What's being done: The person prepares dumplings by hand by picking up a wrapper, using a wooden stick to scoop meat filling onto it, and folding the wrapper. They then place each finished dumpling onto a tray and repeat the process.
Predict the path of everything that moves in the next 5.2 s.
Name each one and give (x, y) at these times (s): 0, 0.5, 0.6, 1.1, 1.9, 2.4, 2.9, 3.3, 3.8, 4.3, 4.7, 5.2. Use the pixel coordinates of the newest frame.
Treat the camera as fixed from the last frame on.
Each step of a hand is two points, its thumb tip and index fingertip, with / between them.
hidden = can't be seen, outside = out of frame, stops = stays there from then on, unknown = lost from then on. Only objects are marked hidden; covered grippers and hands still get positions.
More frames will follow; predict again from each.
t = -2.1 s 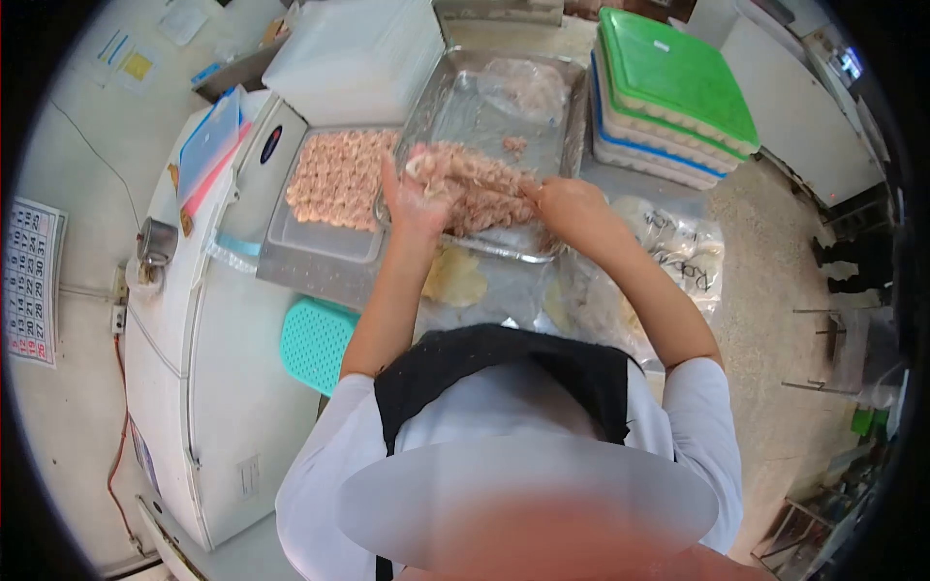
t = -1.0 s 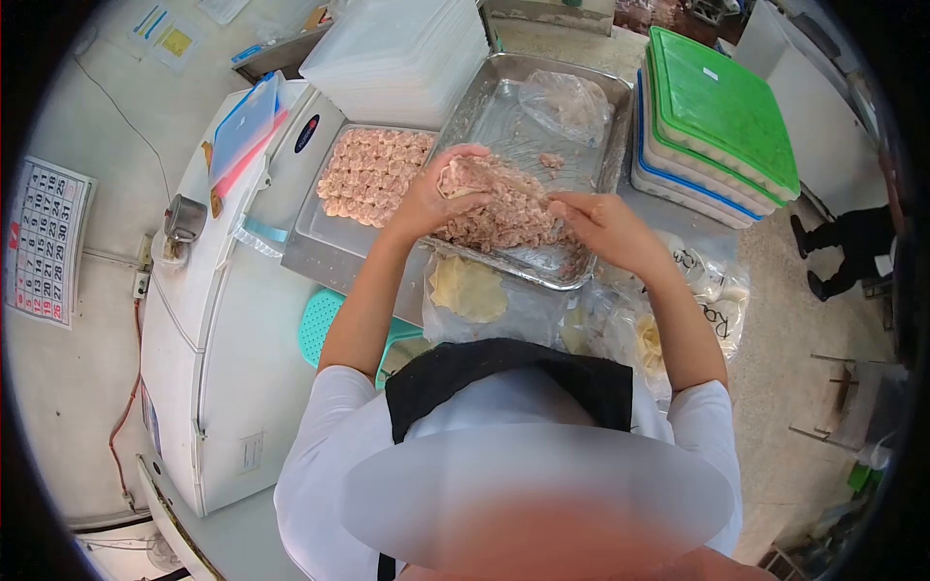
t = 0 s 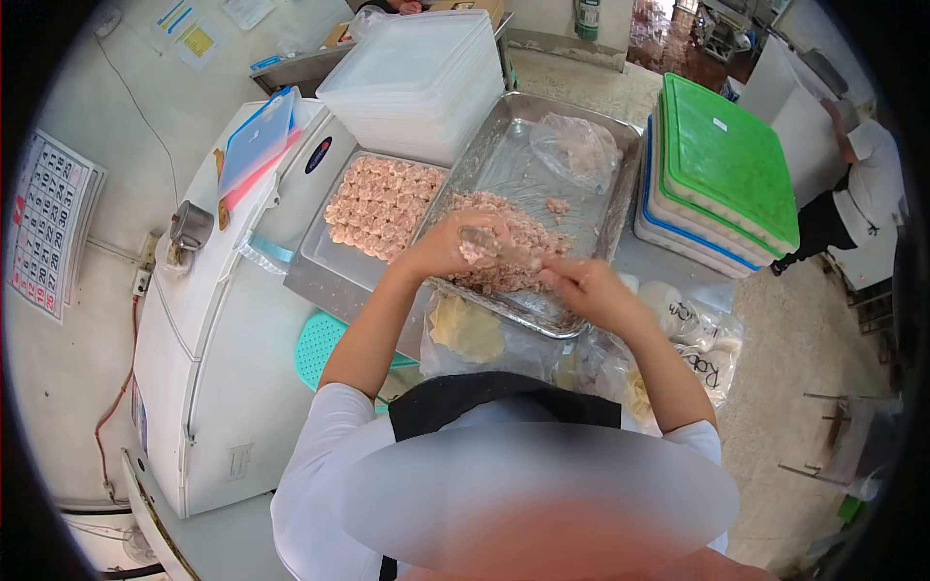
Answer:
wooden filling stick: (506, 251) (534, 258) (548, 254) (462, 232) (358, 189) (438, 238) (486, 270) (513, 314) (498, 296) (507, 294) (633, 274) (691, 418)
meat-filled dumpling: (477, 245) (474, 249) (470, 248) (472, 226) (364, 196) (334, 219) (319, 235) (327, 230) stops
left hand: (499, 267)/(502, 242) (481, 265)/(481, 229) (481, 266)/(490, 222) (458, 247)/(475, 216) (348, 208)/(362, 187) (322, 234)/(328, 210) (314, 248)/(304, 215) (326, 235)/(309, 204) (312, 235)/(312, 220) (332, 241)/(324, 219) (339, 231)/(332, 203) (426, 298)/(431, 288)
right hand: (555, 276)/(549, 256) (568, 274)/(571, 265) (584, 275)/(586, 266) (492, 257)/(497, 242) (372, 200)/(378, 191) (442, 254)/(452, 242) (482, 311)/(495, 300) (501, 367)/(516, 358) (487, 343)/(503, 332) (499, 339)/(516, 329) (591, 305)/(586, 280) outside

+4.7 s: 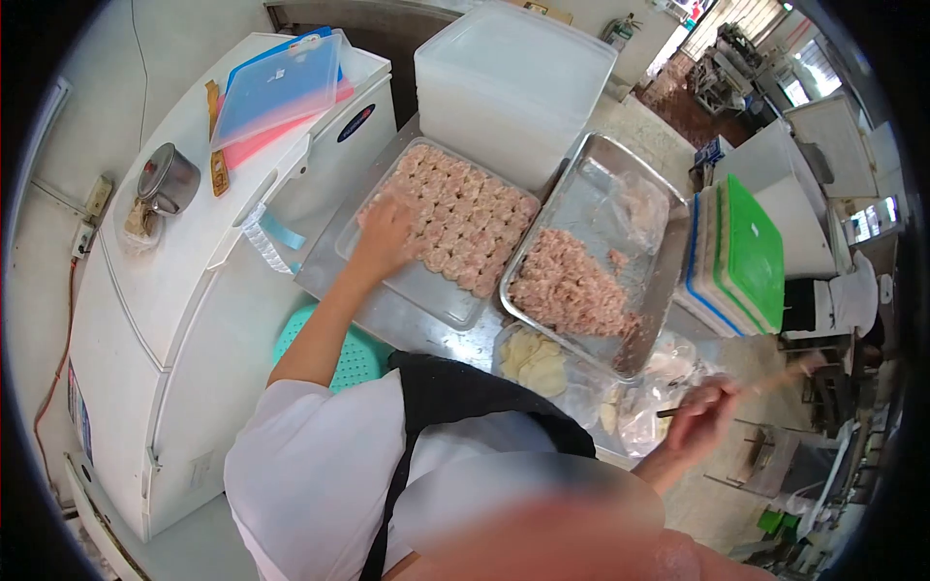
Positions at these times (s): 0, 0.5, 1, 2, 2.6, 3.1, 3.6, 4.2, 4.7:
wooden filling stick: (763, 383) (792, 453) (809, 525) (833, 376) (814, 482) (798, 527) (789, 536) (791, 560) (795, 538)
left hand: (419, 243)/(419, 206) (555, 351)/(561, 342) (568, 369)/(573, 361) (468, 256)/(469, 249) (466, 246)/(469, 235) (531, 349)/(532, 340) (555, 373)/(557, 363) (539, 369)/(538, 358) (545, 380)/(547, 371)
right hand: (733, 394)/(731, 377) (770, 578)/outside outside (727, 509)/(677, 535) (682, 545)/(632, 563) outside outside stops

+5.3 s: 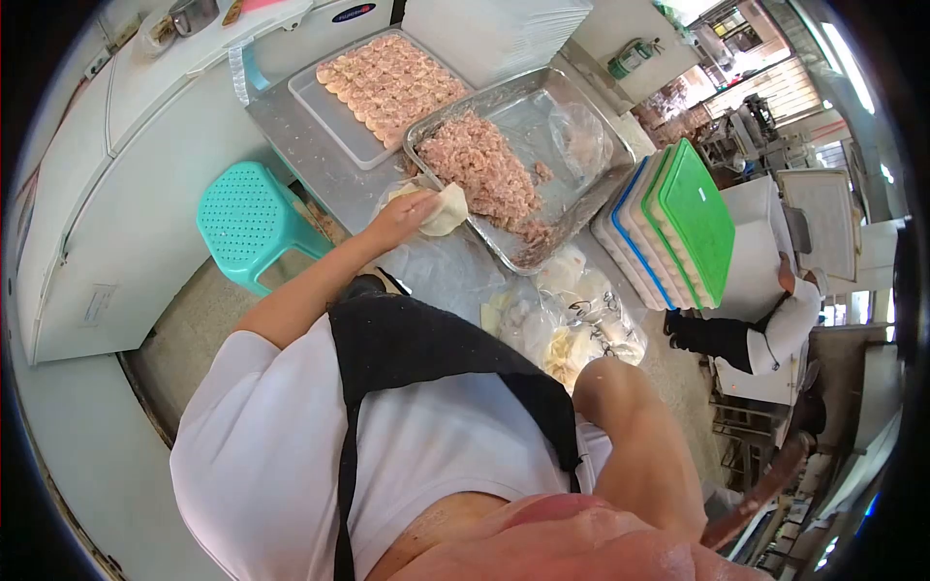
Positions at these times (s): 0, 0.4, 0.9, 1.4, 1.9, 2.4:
wooden filling stick: (763, 491) (766, 516) (773, 502) (781, 488) (597, 244) (464, 140)
pale yellow dumpling wrapper: (445, 209) (449, 216) (439, 218) (448, 224) (439, 217) (416, 201)
left hand: (441, 216)/(443, 207) (441, 215)/(446, 203) (439, 220)/(447, 208) (447, 228)/(449, 217) (438, 214)/(446, 203) (412, 192)/(420, 185)
right hand: (635, 579)/outside (692, 559)/(687, 575) (748, 558)/outside (722, 559)/(719, 564) (779, 458)/(779, 468) (494, 158)/(501, 159)

